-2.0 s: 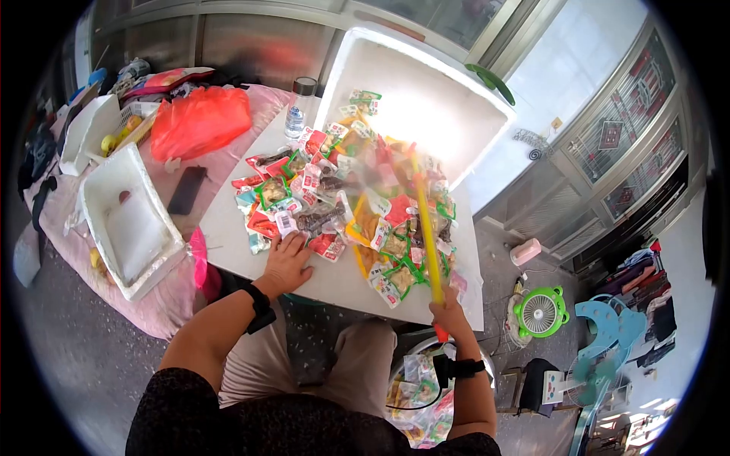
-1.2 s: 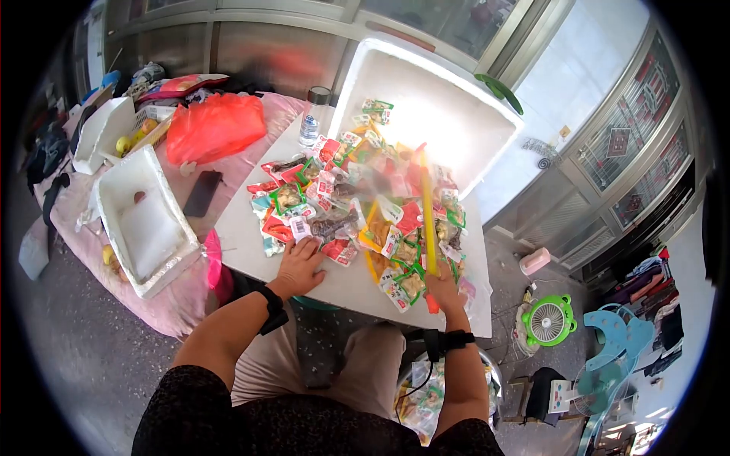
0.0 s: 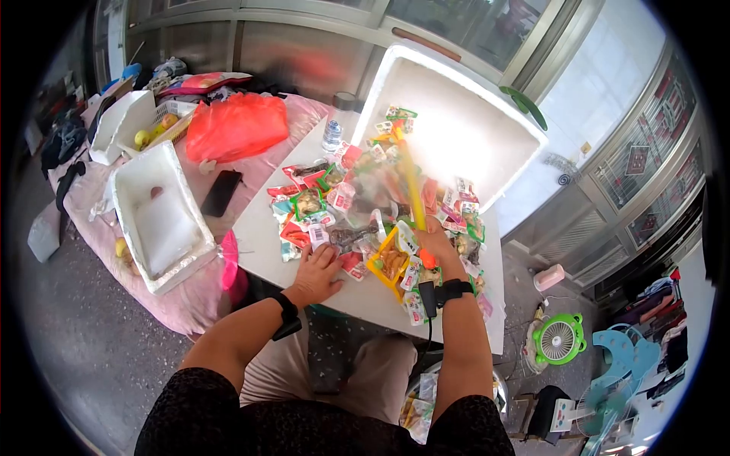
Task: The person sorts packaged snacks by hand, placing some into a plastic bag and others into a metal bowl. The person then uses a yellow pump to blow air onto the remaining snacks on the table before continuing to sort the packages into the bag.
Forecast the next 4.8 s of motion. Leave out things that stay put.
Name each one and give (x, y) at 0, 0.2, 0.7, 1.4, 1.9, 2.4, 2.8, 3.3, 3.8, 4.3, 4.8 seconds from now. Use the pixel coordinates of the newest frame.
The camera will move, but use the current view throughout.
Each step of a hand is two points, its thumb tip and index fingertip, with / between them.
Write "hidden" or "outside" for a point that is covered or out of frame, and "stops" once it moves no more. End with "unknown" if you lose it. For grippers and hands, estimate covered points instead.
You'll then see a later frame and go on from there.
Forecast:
yellow pump with orange ends: (414, 194) (414, 221) (438, 230) (416, 168) (449, 190) (436, 198) (450, 259) (429, 177) (424, 214) (444, 234) (399, 261)
right hand: (417, 231)/(419, 222) (426, 279)/(428, 260) (451, 307)/(458, 284) (429, 208)/(433, 197) (452, 233)/(459, 221) (437, 245)/(443, 230) (472, 344)/(477, 319) (432, 214)/(433, 207) (432, 273)/(436, 254) (449, 287)/(453, 271) (442, 338)/(441, 315)

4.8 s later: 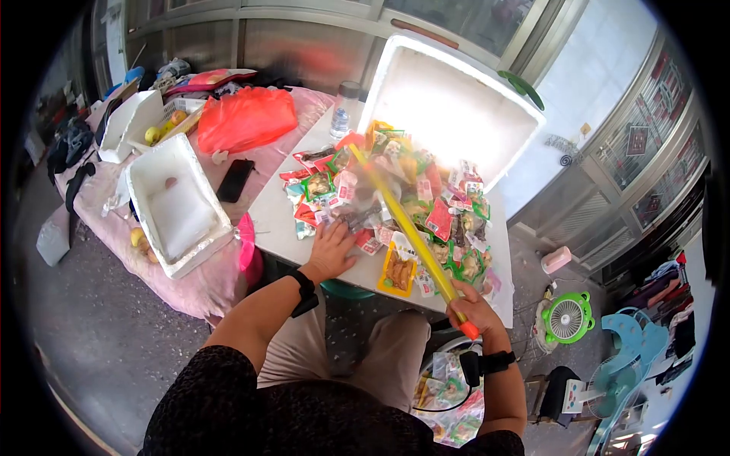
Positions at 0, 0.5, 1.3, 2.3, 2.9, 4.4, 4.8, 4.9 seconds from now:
yellow pump with orange ends: (409, 231) (434, 178) (437, 275) (469, 258) (467, 299) (338, 230) (273, 160) (267, 154)
left hand: (355, 258)/(355, 237) (353, 258)/(352, 238) (355, 257)/(354, 237) (355, 257)/(354, 237) (354, 258)/(355, 236) (364, 294)/(367, 293) (277, 195)/(273, 201) (269, 184)/(264, 191)
right hand: (453, 304)/(451, 282) (443, 223)/(445, 207) (457, 376)/(464, 349) (466, 324)/(476, 307) (453, 387)/(468, 369) (364, 316)/(370, 288) (391, 313)/(393, 295) (417, 307)/(420, 293)

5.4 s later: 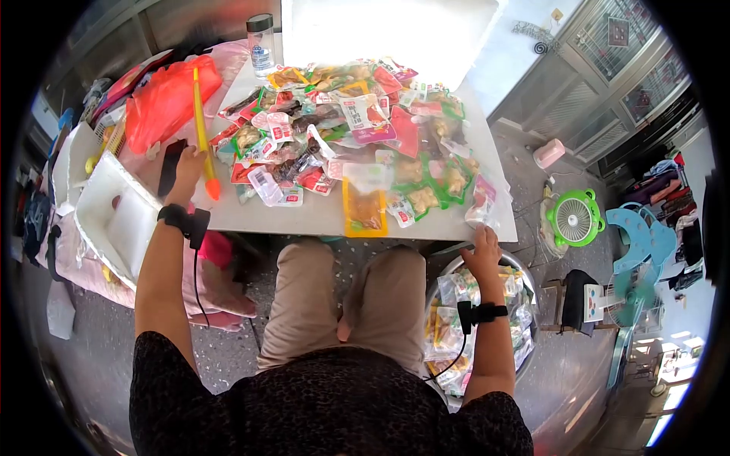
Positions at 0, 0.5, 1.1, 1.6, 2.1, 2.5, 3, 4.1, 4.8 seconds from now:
clear plastic bag with pink snacks: (482, 201) (482, 201) (483, 210) (496, 215) (325, 206) (310, 211) (295, 205) (291, 223) (295, 232)
pink and white snack packet: (365, 117) (365, 117) (365, 117) (365, 117) (365, 117) (365, 117) (363, 118) (363, 254) (296, 236)
left hand: (203, 150)/(194, 147) (284, 209)/(278, 187) (364, 275)/(365, 261) (371, 286)/(374, 269) (288, 214)/(297, 194) (266, 216)/(258, 194) (353, 236)/(340, 220) (349, 250)/(348, 247) (342, 265)/(343, 260)
right hand: (466, 251)/(481, 226) (476, 243)/(480, 235) (492, 204)/(505, 198) (514, 211)/(511, 209) (362, 198)/(358, 192) (380, 167)/(385, 164) (382, 121)/(382, 122) (362, 238)/(355, 232) (337, 250)/(330, 230)

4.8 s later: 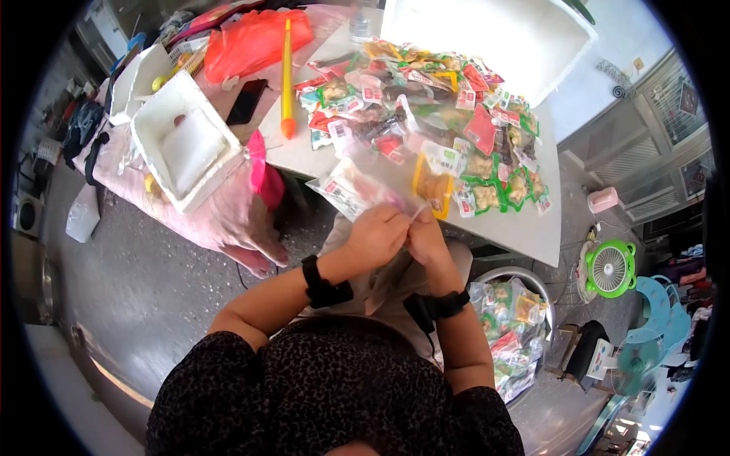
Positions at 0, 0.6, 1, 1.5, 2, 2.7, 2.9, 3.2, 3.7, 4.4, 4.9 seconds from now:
clear plastic bag with pink snacks: (363, 188) (357, 193) (383, 232) (508, 300) (526, 324) stops
pink and white snack packet: (363, 192) (349, 189) (382, 229) (511, 303) (537, 324) hidden hidden hidden hidden hidden hidden
clear plastic zip bag: hidden hidden hidden hidden hidden hidden hidden hidden (186, 133) (331, 214) (325, 207)
left hand: (403, 229)/(406, 224) (384, 225)/(388, 218) (413, 276)/(419, 270) (408, 283)/(415, 273) (362, 243)/(365, 236) (248, 188)/(246, 181) (201, 174)/(197, 166) (196, 164)/(188, 154) (189, 142)/(188, 144) (358, 251)/(355, 249) (314, 224)/(314, 225)
right hand: (400, 215)/(398, 195) (414, 224)/(415, 216) (434, 250)/(408, 228) (536, 319)/(538, 300) (541, 352)/(538, 353) (397, 206)/(407, 186) (413, 201)/(417, 189) (440, 193)/(443, 181) (440, 194)/(454, 176) (361, 237)/(355, 233) (359, 230)/(356, 228)

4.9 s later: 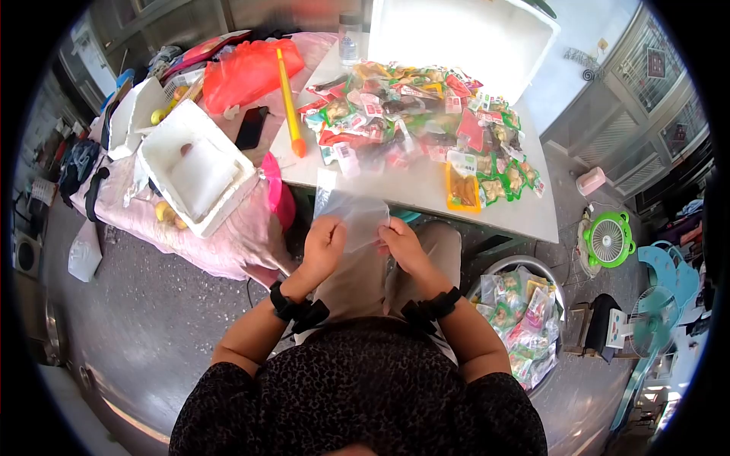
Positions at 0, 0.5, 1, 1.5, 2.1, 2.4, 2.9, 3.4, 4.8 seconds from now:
clear plastic zip bag: (349, 211) (326, 201) (370, 170) (372, 171) (371, 173) (370, 175) (369, 177) (380, 176) (393, 175)
yellow snack packet: (462, 182) (462, 182) (462, 182) (465, 173) (444, 199) (442, 198) (448, 202) (432, 201) (443, 187)
left hand: (343, 225)/(343, 226) (353, 219)/(351, 219) (403, 199)/(398, 199) (407, 199)/(404, 200) (411, 196)/(407, 195) (409, 200)/(405, 199) (404, 195)/(402, 195) (419, 206)/(417, 202) (428, 206)/(429, 200)
right hand: (381, 229)/(376, 228) (372, 214)/(373, 205) (461, 166)/(467, 141) (471, 163)/(470, 156) (470, 217)/(478, 209) (461, 218)/(458, 215) (460, 219)/(459, 205) (442, 208)/(442, 193) (459, 196)/(457, 186)

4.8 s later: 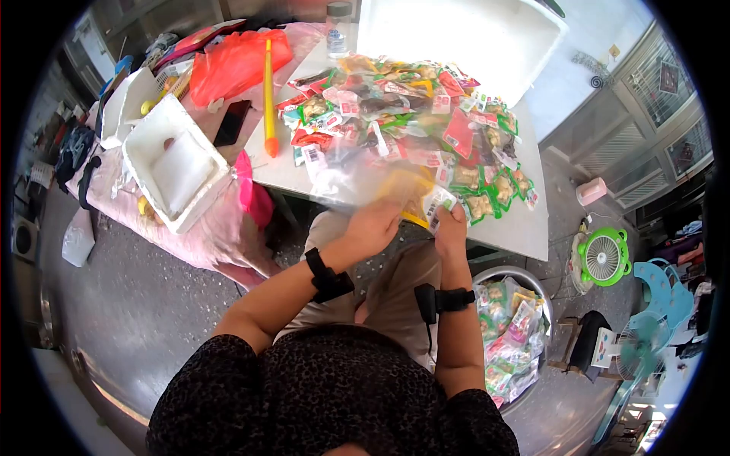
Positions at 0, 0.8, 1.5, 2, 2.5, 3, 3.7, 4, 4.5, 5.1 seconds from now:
clear plastic zip bag: (359, 182) (362, 192) (373, 185) (361, 208) (324, 242) stops
yellow snack packet: (416, 197) (384, 214) (391, 202) (376, 215) (324, 245) (319, 244) (312, 245) stops
yellow snack packet: hidden (434, 173) (434, 173) (434, 173) (434, 173) (434, 173) (434, 173) (428, 185) (416, 206) (359, 270)
left hand: (396, 218)/(398, 212) (398, 235)/(401, 230) (383, 232)/(384, 226) (397, 257)/(392, 254) (360, 276)/(354, 273) (364, 286)/(360, 284) (357, 276)/(354, 275) (354, 278)/(351, 276) (351, 273)/(348, 272) (346, 268)/(353, 254)
right hand: (437, 206)/(435, 195) (411, 220)/(408, 207) (418, 214)/(416, 208) (403, 225)/(397, 219) (352, 245)/(344, 245) (350, 260)/(349, 260) (431, 173)/(435, 171) (433, 174)/(433, 172) (429, 208)/(426, 209) (373, 286)/(372, 278)

